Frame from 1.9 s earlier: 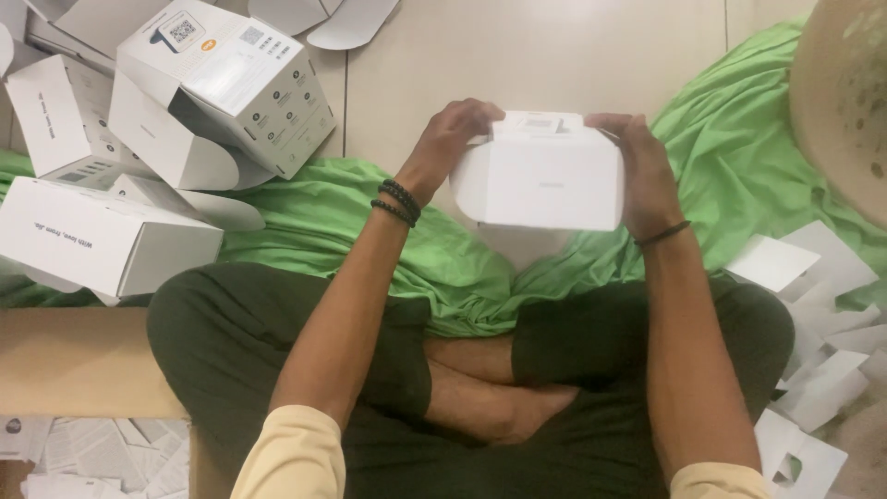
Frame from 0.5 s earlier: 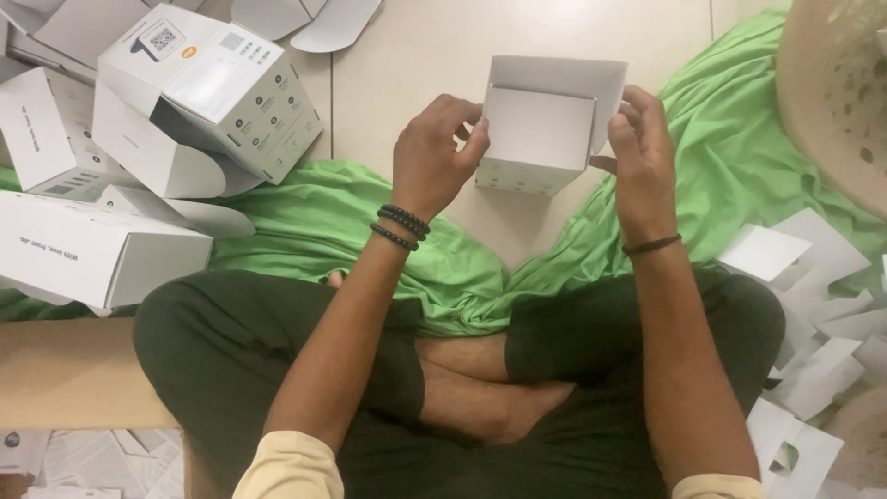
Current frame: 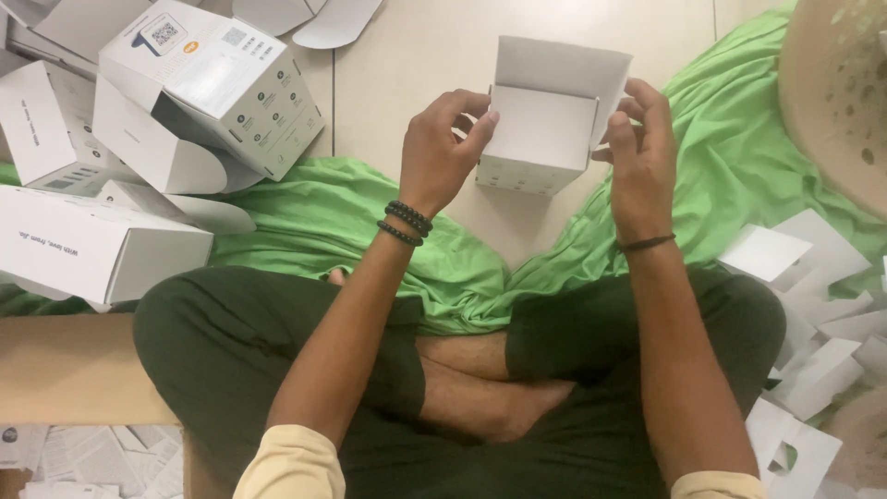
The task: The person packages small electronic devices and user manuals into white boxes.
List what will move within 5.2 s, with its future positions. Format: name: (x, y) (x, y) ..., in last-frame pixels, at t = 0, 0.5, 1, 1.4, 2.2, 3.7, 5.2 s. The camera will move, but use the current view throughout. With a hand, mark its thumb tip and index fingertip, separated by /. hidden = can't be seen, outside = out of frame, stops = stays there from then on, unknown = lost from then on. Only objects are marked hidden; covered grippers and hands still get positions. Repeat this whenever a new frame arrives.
white product box: (543, 128) (543, 126) (533, 137) (551, 73) hidden hidden hidden
white product box: hidden hidden hidden hidden hidden (462, 87) (368, 280)
left hand: (493, 114)/(488, 106) (479, 126)/(479, 103) (495, 148)/(484, 91) (481, 122)/(483, 104) unknown
right hand: (619, 111)/(625, 80) (620, 124)/(627, 85) (559, 165)/(570, 117) (527, 176)/(539, 161) (500, 111)/(515, 12) (540, 155)/(547, 144) (129, 401)/(118, 394)

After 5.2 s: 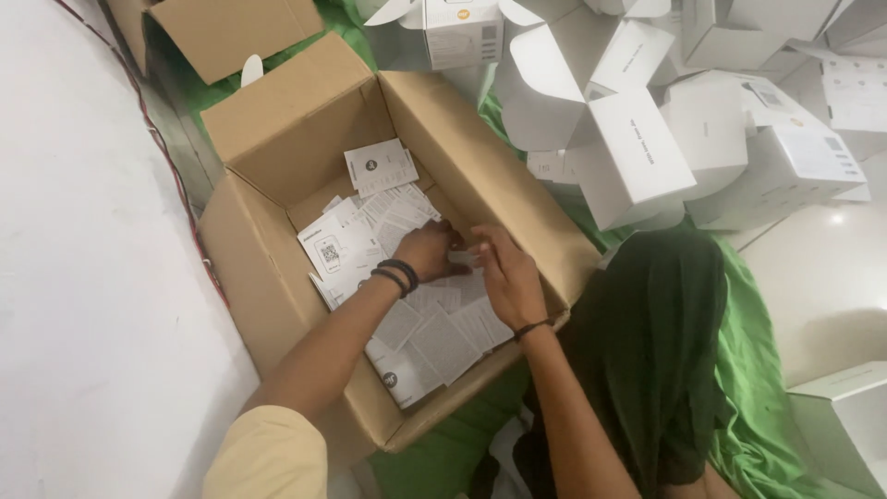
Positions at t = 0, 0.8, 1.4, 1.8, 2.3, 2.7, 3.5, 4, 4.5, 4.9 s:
bunch of white user manuals: (464, 256) (449, 228) (471, 203) (472, 197) (497, 221) (536, 216) stops
white leaflet with QR code: hidden hidden hidden hidden hidden (432, 190) (462, 311) stops
left hand: (462, 263)/(458, 242) (426, 231)/(430, 231) (439, 225)/(442, 184) (438, 214)/(444, 182) (458, 216)/(462, 206) (412, 200)/(415, 193) (405, 288)/(398, 266) (384, 262)/(406, 235) (377, 309)/(380, 304) (477, 232)/(470, 237)
right hand: (483, 249)/(475, 235) (489, 235)/(478, 227) (492, 239)/(504, 208) (497, 234)/(506, 210) (495, 233)/(503, 224) (531, 223)/(548, 213) stops

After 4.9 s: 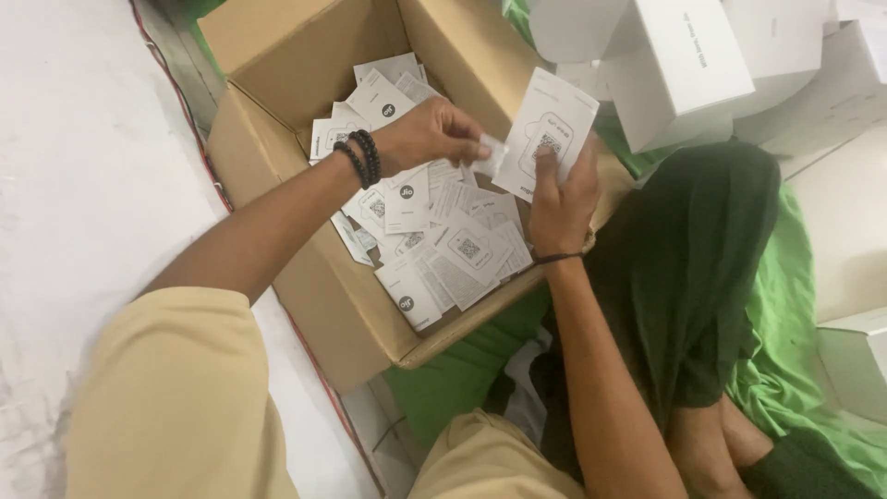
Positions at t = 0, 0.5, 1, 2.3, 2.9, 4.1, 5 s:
white product box: (856, 360) (856, 360) outside outside stops
bunch of white user manuals: (546, 136) (759, 188) (854, 343) outside stops
small white paper slip: (488, 155) (740, 181) hidden hidden hidden hidden hidden
left hand: (484, 161)/(476, 167) (723, 191)/(724, 178) (828, 355)/(847, 334) outside outside outside outside
right hand: (547, 147)/(563, 131) (751, 202)/(784, 188) (847, 343)/outside outside outside outside outside

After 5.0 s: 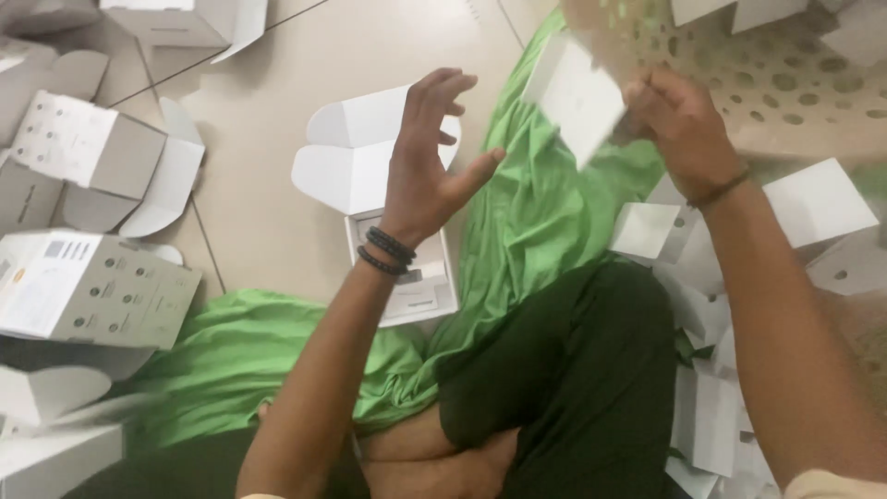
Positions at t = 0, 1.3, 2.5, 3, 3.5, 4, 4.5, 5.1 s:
white product box: (399, 249) (399, 249) (422, 246) (419, 234) (403, 248) (404, 227) (432, 241) (388, 219)
white folded cardboard tray: (577, 94) (402, 258) (412, 262) (397, 251) (397, 251) (397, 251) hidden hidden
left hand: (503, 160)/(473, 80) (403, 276)/(375, 195) (402, 278)/(389, 219) (353, 197)/(323, 187) (248, 176)/(320, 182) (277, 195)/(332, 182) (385, 238)/(361, 198) (309, 229)/(336, 199)
right hand: (633, 87)/(625, 100) (462, 211)/(456, 192) (447, 270)/(446, 194) (459, 184)/(478, 145) (515, 110)/(453, 136) (515, 150)/(454, 160) (447, 208)/(451, 182) (459, 201)/(449, 154)

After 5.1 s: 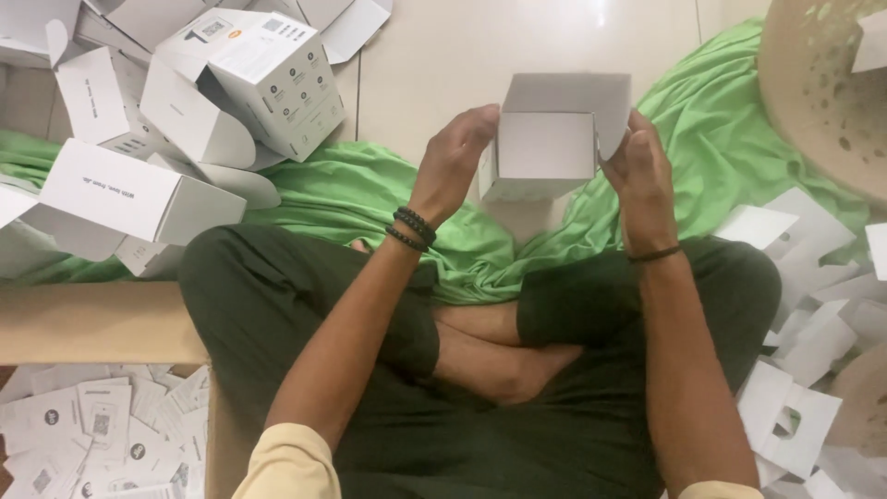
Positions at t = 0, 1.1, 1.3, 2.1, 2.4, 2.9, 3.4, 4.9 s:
white product box: (547, 141) (543, 162) (547, 163) outside hidden hidden hidden hidden
white product box: hidden hidden hidden outside outside outside outside (525, 147)
left hand: (490, 118)/(499, 112) (512, 158)/(489, 123) (500, 169)/(499, 125) (495, 75)/(497, 59) outside outside outside (514, 112)/(522, 66)
right hand: (643, 135)/(619, 108) (584, 164)/(599, 135) (582, 175)/(599, 123) (510, 89)/(514, 36) (489, 48)/outside (500, 30)/outside (511, 145)/(527, 107) (539, 210)/(541, 210)

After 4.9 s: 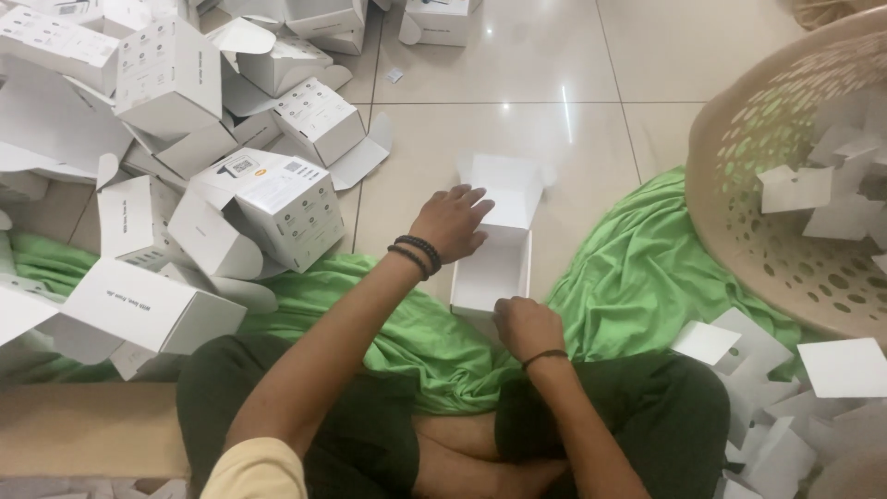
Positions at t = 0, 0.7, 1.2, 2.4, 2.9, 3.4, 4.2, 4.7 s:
white product box: (492, 261) (519, 251) stops
white leaflet with QR code: hidden hidden hidden hidden hidden (135, 472) (180, 474) (180, 474)
left hand: (480, 234)/(488, 200) (72, 447)/(57, 412) outside/(151, 482) (143, 466)/(157, 463) (137, 479)/(138, 474) (111, 478)/(114, 478) outside/(131, 467) outside/(144, 493)
right hand: (501, 314)/(504, 315) (189, 456)/(176, 423) (159, 496)/(137, 487) (123, 472)/(127, 448) (106, 463)/(118, 446) (108, 461)/(111, 443) (116, 464)/(113, 452) (118, 458)/(118, 445)

